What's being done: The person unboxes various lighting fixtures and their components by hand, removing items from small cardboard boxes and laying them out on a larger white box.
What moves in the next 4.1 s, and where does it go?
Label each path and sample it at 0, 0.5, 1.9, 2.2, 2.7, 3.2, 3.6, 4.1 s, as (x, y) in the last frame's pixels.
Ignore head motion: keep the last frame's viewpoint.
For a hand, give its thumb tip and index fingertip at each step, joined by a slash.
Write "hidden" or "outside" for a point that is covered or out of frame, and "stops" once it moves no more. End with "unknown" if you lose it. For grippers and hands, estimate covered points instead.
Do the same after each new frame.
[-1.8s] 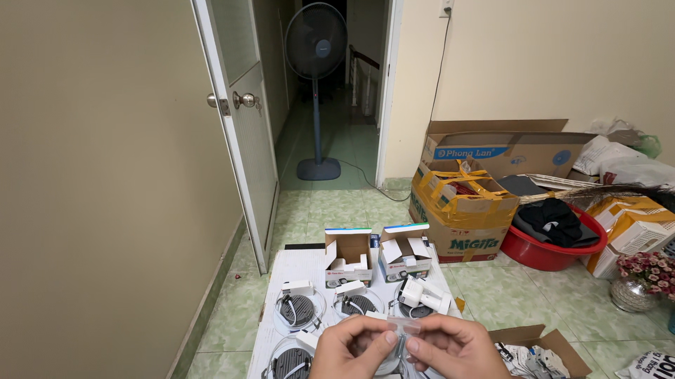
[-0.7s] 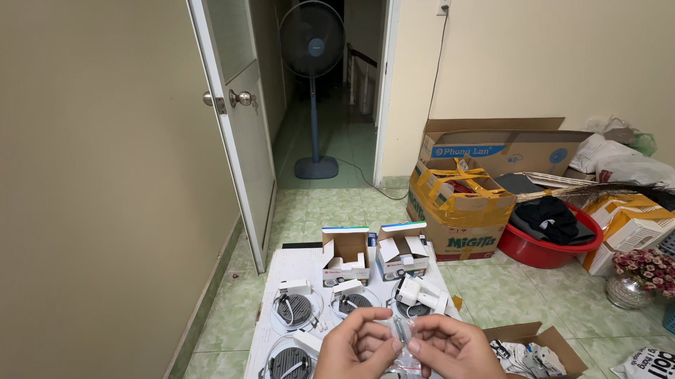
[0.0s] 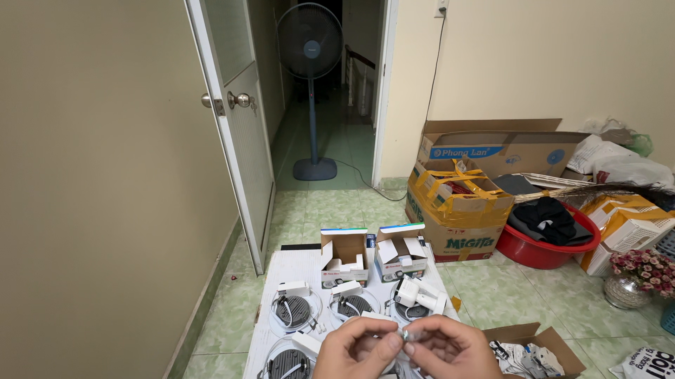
left hand: (400, 338)/(397, 327) (404, 349)/(394, 319) (326, 271)/(320, 263) (329, 271)/(327, 267) (328, 275)/(329, 270) (342, 284)/(337, 275) (347, 281)/(340, 279) (344, 283)/(342, 285)
right hand: (406, 351)/(404, 331) (413, 339)/(411, 336) (359, 252)/(354, 255) (357, 254)/(354, 259) (350, 251)/(346, 253) (359, 270)/(360, 254) (350, 246)/(351, 237) (350, 258)/(353, 253)

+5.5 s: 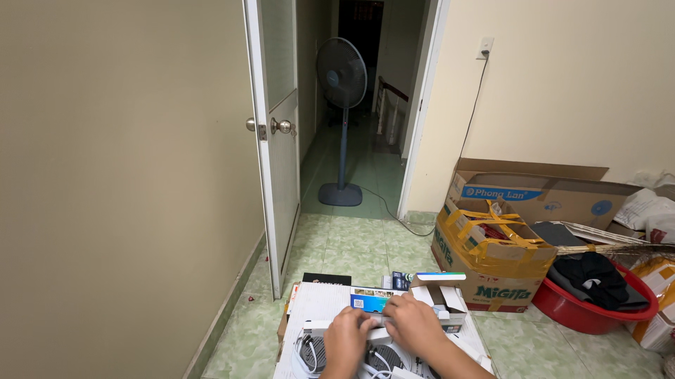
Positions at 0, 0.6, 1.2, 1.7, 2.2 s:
left hand: (376, 320)/(367, 324) (362, 314)/(362, 308) (369, 323)/(361, 315) stops

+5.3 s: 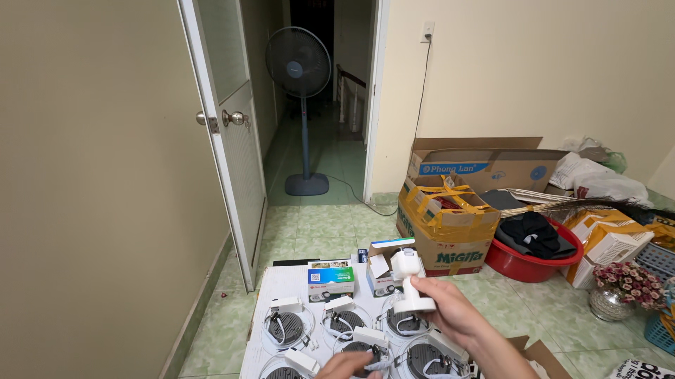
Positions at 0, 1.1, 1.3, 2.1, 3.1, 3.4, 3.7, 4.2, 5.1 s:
white motion sensor with black face and round base: (409, 278) (413, 351) (411, 352) (412, 351) (415, 357) (416, 359) (415, 357) (417, 358) (412, 355)
left hand: (382, 377)/(376, 352) (407, 369)/(397, 328) (395, 367)/(390, 320) (414, 376)/(399, 315) outside/(403, 328) outside/(400, 320) outside/(400, 317) outside/(408, 319) outside/(400, 330)
right hand: (412, 280)/(400, 285) (398, 370)/(406, 321) outside/(412, 335) (405, 378)/(414, 317) (426, 375)/(418, 325) outside/(419, 320) outside/(418, 321) outside/(411, 323) outside/(422, 326)

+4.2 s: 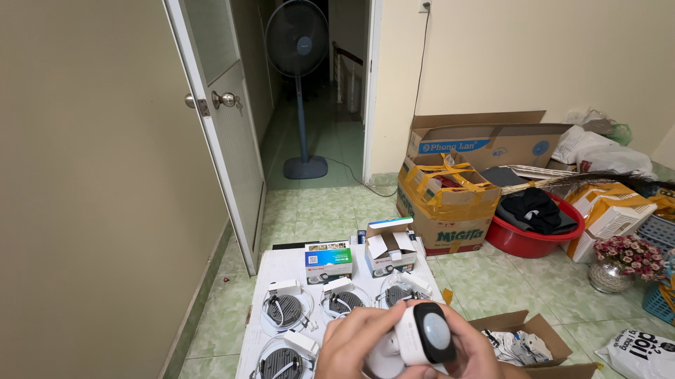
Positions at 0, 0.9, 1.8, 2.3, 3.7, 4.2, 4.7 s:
white motion sensor with black face and round base: (417, 338) (411, 334) (394, 357) (388, 366) (418, 325) (418, 328) (419, 337)
left hand: (432, 367)/(406, 300) (421, 364)/(398, 310) (397, 349)/(399, 337) (385, 361)/(389, 348) (382, 349)/(365, 301) (382, 353)/(366, 300) (388, 361)/(365, 295)
right hand: (411, 366)/(411, 303) (415, 364)/(422, 305) (423, 376)/(405, 324) (413, 370)/(391, 336) (448, 336)/(438, 305) (446, 341)/(441, 303) (443, 371)/(436, 311)

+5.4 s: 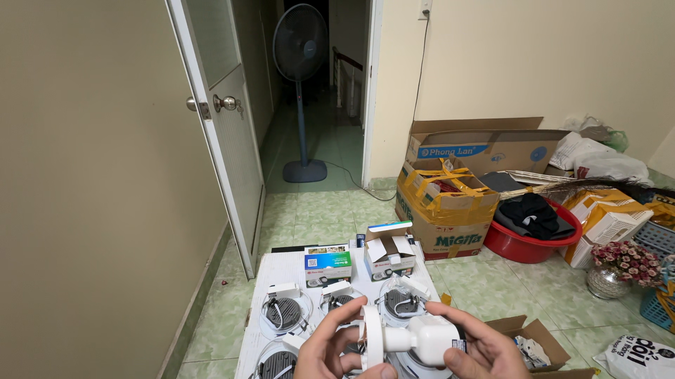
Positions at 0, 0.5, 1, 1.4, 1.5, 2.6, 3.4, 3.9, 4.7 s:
white motion sensor with black face and round base: (416, 339) (416, 343) (412, 345) (417, 342) (418, 338) (424, 340) (418, 345) (426, 317) (413, 247)
left hand: (394, 370)/(365, 300) (390, 368)/(365, 302) outside/(366, 302) (380, 372)/(366, 293) (394, 376)/(362, 292) (396, 378)/(367, 295) (376, 378)/(367, 306) (426, 360)/(432, 346) (384, 254)/(367, 248)
right hand: (440, 353)/(430, 307) (444, 377)/(439, 314) (437, 356)/(428, 308) (440, 364)/(438, 310) (444, 365)/(445, 310) (450, 368)/(442, 308) (449, 371)/(437, 304) (427, 331)/(407, 323) (412, 257)/(405, 245)

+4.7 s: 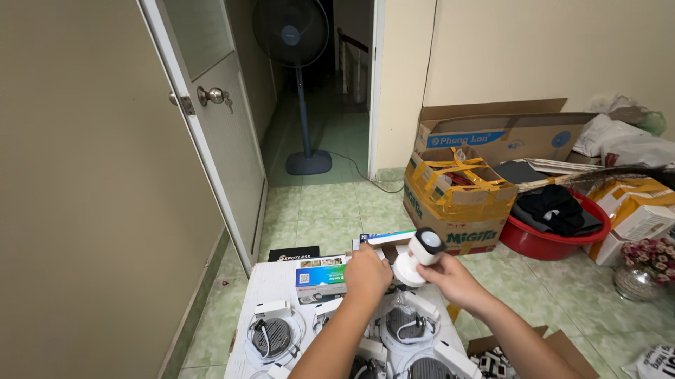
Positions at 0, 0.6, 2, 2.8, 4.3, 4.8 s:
white motion sensor with black face and round base: (419, 256) (395, 231) (390, 256) (387, 269) (393, 266) (393, 266)
left hand: (387, 261)/(368, 254) (382, 253)/(368, 250) (361, 263)/(359, 249) (360, 262)/(361, 250) (426, 338)/(436, 329) unknown
right hand: (417, 268)/(409, 253) (395, 241)/(388, 232) (400, 265)/(400, 255) (405, 262)/(406, 270) (403, 310)/(403, 293) (394, 302)/(402, 298)

